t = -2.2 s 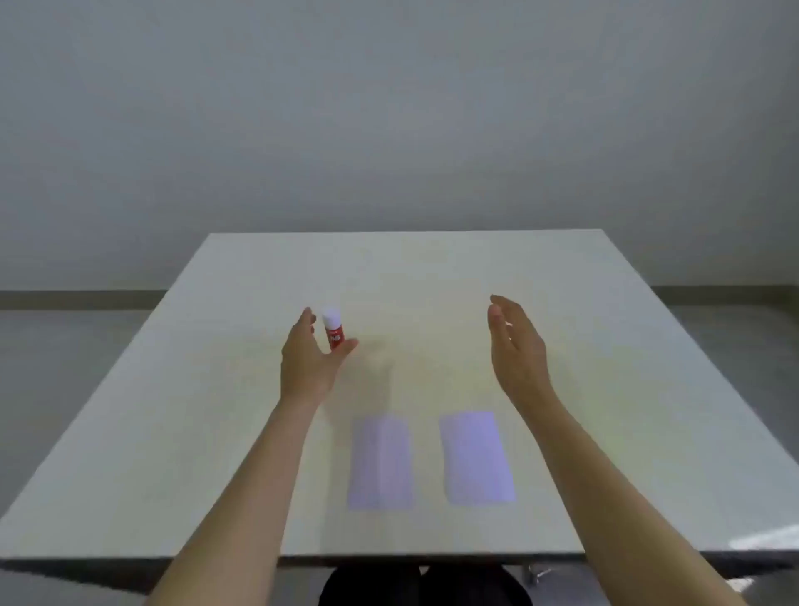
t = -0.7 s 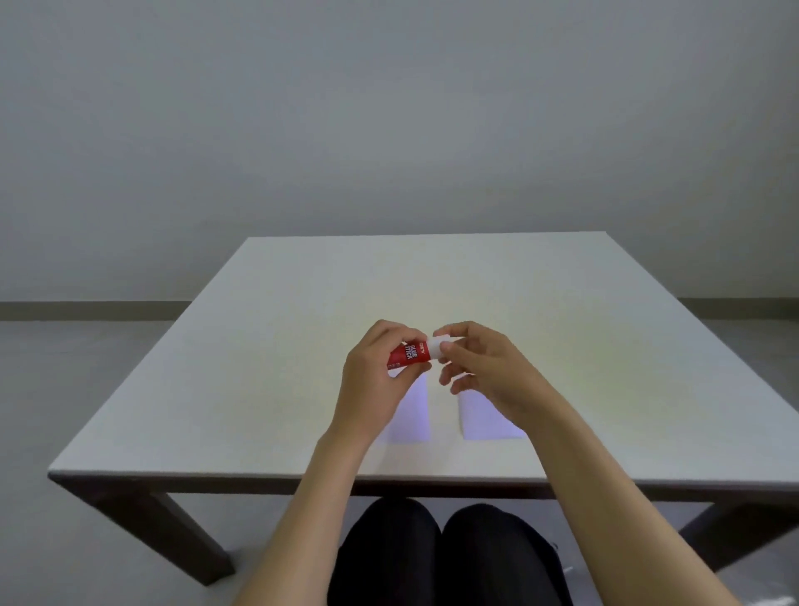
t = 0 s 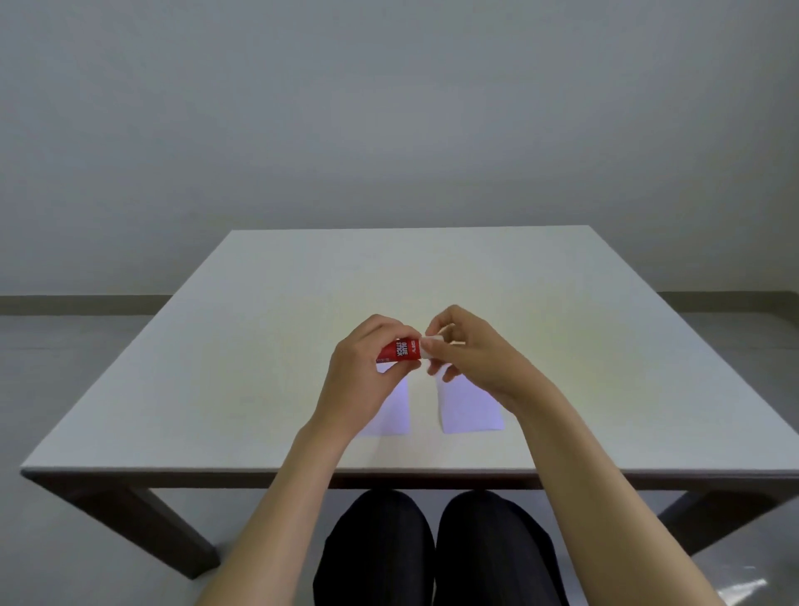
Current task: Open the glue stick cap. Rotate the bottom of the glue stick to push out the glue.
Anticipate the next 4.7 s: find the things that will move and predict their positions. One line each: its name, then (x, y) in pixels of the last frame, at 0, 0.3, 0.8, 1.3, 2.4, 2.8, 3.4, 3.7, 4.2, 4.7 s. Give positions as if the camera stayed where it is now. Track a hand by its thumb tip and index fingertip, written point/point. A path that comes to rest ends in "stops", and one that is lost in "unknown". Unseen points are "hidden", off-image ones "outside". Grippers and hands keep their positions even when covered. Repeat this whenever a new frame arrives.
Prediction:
red glue stick: (398, 350) (410, 349) (362, 340) (373, 344) (368, 323) (371, 325) (389, 326) (387, 323) (377, 321) (371, 325)
white glue stick cap: (431, 347) (442, 346) (507, 330) hidden (504, 332) stops
left hand: (418, 358)/(417, 335) (431, 357)/(430, 335) (351, 318)/(382, 321) (358, 325)/(376, 318) (355, 312)/(354, 304) (362, 314)/(360, 305) (378, 315)/(376, 306) (377, 313)/(374, 304) (368, 312)/(369, 302) (370, 318)/(374, 310)
right hand: (422, 338)/(431, 340) (430, 328)/(434, 359) (512, 337)/(498, 322) (505, 341)/(489, 305) (399, 327)/(391, 322) (400, 323)/(390, 330) (422, 310)/(410, 350) (419, 315)/(411, 349) (412, 303)/(398, 352) (396, 316)/(380, 340)

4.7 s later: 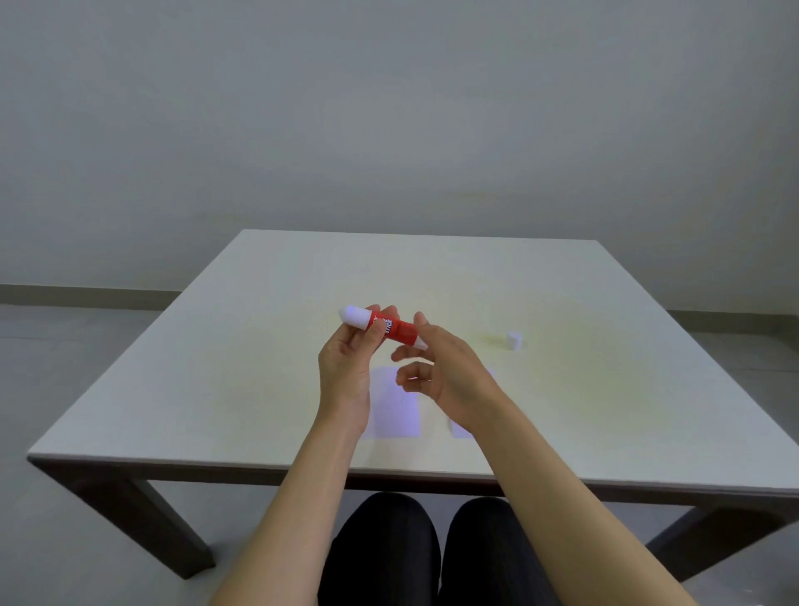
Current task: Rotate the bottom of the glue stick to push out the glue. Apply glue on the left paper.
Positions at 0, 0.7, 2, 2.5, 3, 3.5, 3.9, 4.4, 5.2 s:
red glue stick: (387, 326) (434, 360) (407, 387) (421, 395) (431, 401) (438, 407) (448, 403) (448, 372) (408, 401)
left hand: (388, 318)/(391, 311) (382, 412)/(380, 357) (378, 427)/(377, 363) stops
right hand: (412, 317)/(395, 341) (426, 352)/(422, 353) (391, 390)/(402, 384) (418, 404)/(410, 391) (427, 414)/(418, 397) (437, 416)/(427, 399) (445, 413)/(436, 397) (441, 378)/(438, 362) (406, 409)/(399, 395)

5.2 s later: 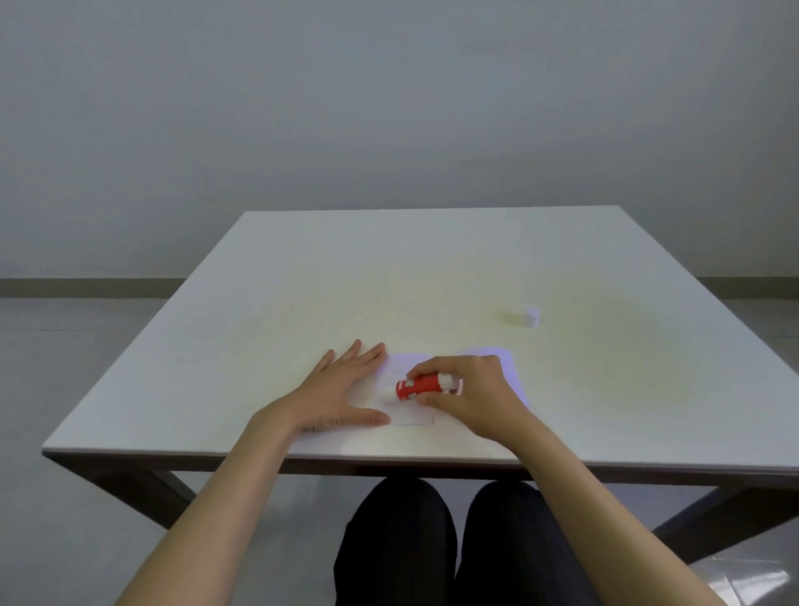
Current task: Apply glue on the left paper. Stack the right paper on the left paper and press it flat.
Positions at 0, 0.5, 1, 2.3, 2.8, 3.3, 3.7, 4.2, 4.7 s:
red glue stick: (419, 386) (411, 381) (441, 381) (386, 303) (350, 302) (344, 312) stops
white paper slip with a dark line on one side: (404, 391) (404, 391) (404, 391) (404, 391) (404, 391) (412, 388) (468, 320) (480, 330) (487, 342)
left hand: (390, 414)/(386, 344) (389, 415)/(387, 346) (388, 414)/(386, 345) (398, 296)/(398, 305) (362, 293)/(346, 305) (353, 303)/(339, 315) (365, 316)/(320, 295) (433, 321)/(430, 338) (458, 347)/(463, 355)
right hand: (417, 395)/(409, 380) (408, 385)/(403, 374) (437, 389)/(429, 374) (419, 378)/(431, 352) (380, 483)/(395, 444) (422, 407)/(424, 411) (507, 350)/(504, 351) (509, 354)/(508, 357) (524, 360)/(518, 368)

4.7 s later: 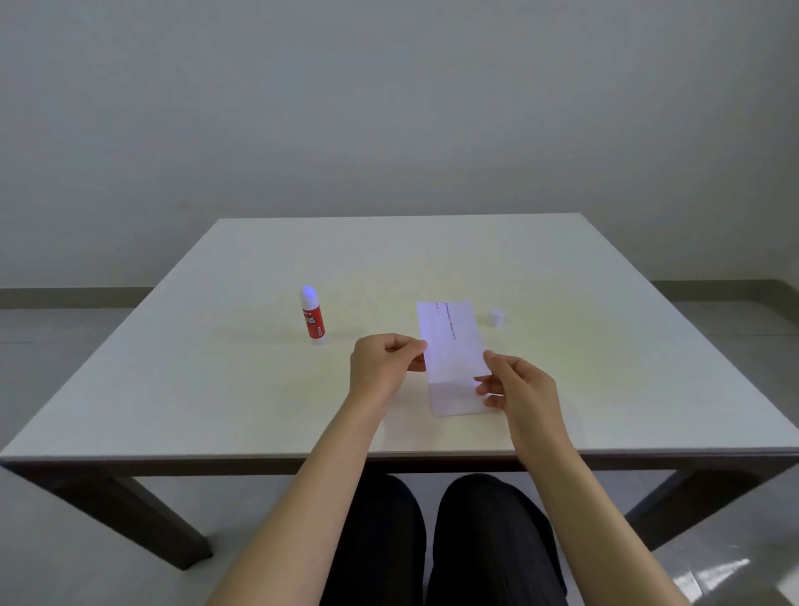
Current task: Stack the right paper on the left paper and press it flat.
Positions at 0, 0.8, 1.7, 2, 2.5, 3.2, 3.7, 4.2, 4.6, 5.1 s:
white paper slip with a dark line on one side: (452, 341) (459, 369) (459, 372) (459, 375) (461, 380) (412, 376) stops
left hand: (422, 346)/(427, 353) (427, 374)/(431, 384) (426, 377)/(427, 386) (426, 382)/(427, 389) (449, 385)/(447, 347) (404, 406)/(393, 342) (391, 402)/(395, 343) (402, 410)/(395, 344) stops
right hand: (484, 357)/(479, 364) (484, 390)/(493, 399) (483, 391)/(493, 399) (487, 394)/(499, 398) (481, 389)/(481, 374) (418, 393)/(415, 359) (374, 390)/(394, 344) (389, 415)/(387, 367) (382, 415)/(378, 366) (395, 436)/(398, 375)

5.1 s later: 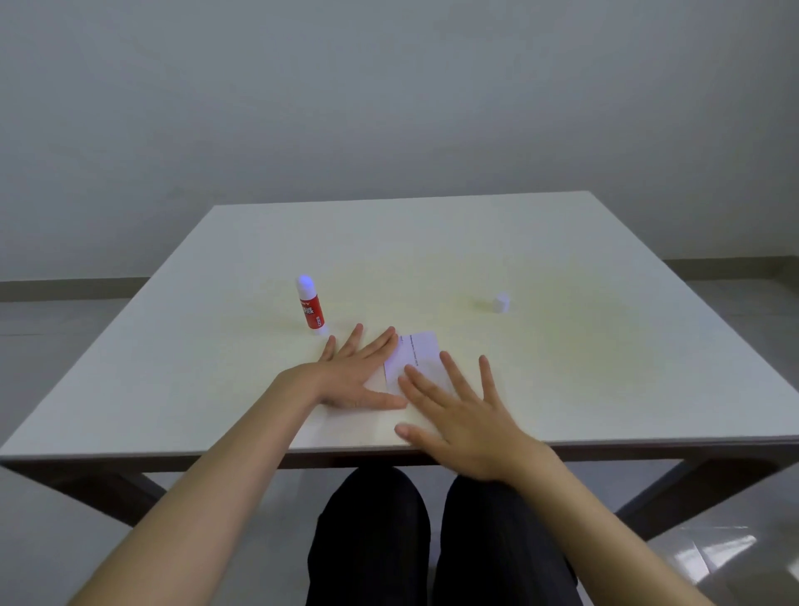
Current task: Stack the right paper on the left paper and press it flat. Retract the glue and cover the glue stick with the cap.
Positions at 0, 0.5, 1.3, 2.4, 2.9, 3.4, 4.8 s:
red glue stick: (312, 309) (312, 309) (312, 309) (375, 293) (386, 302) (384, 301) (380, 297)
left hand: (404, 404)/(397, 333) (405, 403)/(396, 332) (405, 388)/(387, 315) (384, 281)/(382, 276) (398, 291)/(389, 286) (394, 291)/(390, 276) (387, 278)/(384, 283)
right hand: (399, 429)/(401, 365) (406, 401)/(419, 342) (396, 368)/(404, 322) (399, 299)/(375, 328) (393, 318)/(400, 322) (388, 334)/(404, 331) (388, 327)/(390, 329)

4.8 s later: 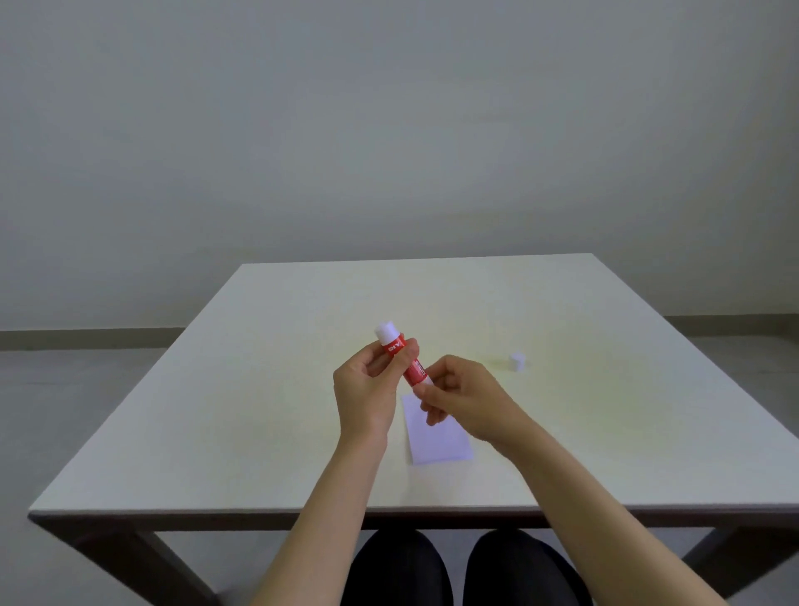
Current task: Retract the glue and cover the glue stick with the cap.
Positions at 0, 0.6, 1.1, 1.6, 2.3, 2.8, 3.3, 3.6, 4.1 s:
red glue stick: (406, 357) (385, 375) (405, 384) (404, 394) (412, 398) (364, 346) (357, 356) stops
white glue stick cap: (517, 362) (505, 370) (431, 370) (429, 385) (426, 386) (364, 327) (356, 336) stops
left hand: (415, 341)/(413, 346) (398, 377)/(393, 347) (420, 383)/(417, 363) (423, 393)/(414, 381) (433, 403)/(408, 392) (388, 338)/(354, 342) (378, 347)/(348, 351) (379, 347)/(348, 351) (387, 348)/(326, 316)
right hand: (415, 387)/(416, 389) (502, 372)/(493, 358) (437, 371)/(429, 352) (429, 378)/(430, 386) (421, 370)/(445, 397) (452, 429)/(439, 400) (453, 450)/(429, 428) (441, 450)/(424, 416) (458, 412)/(439, 399)

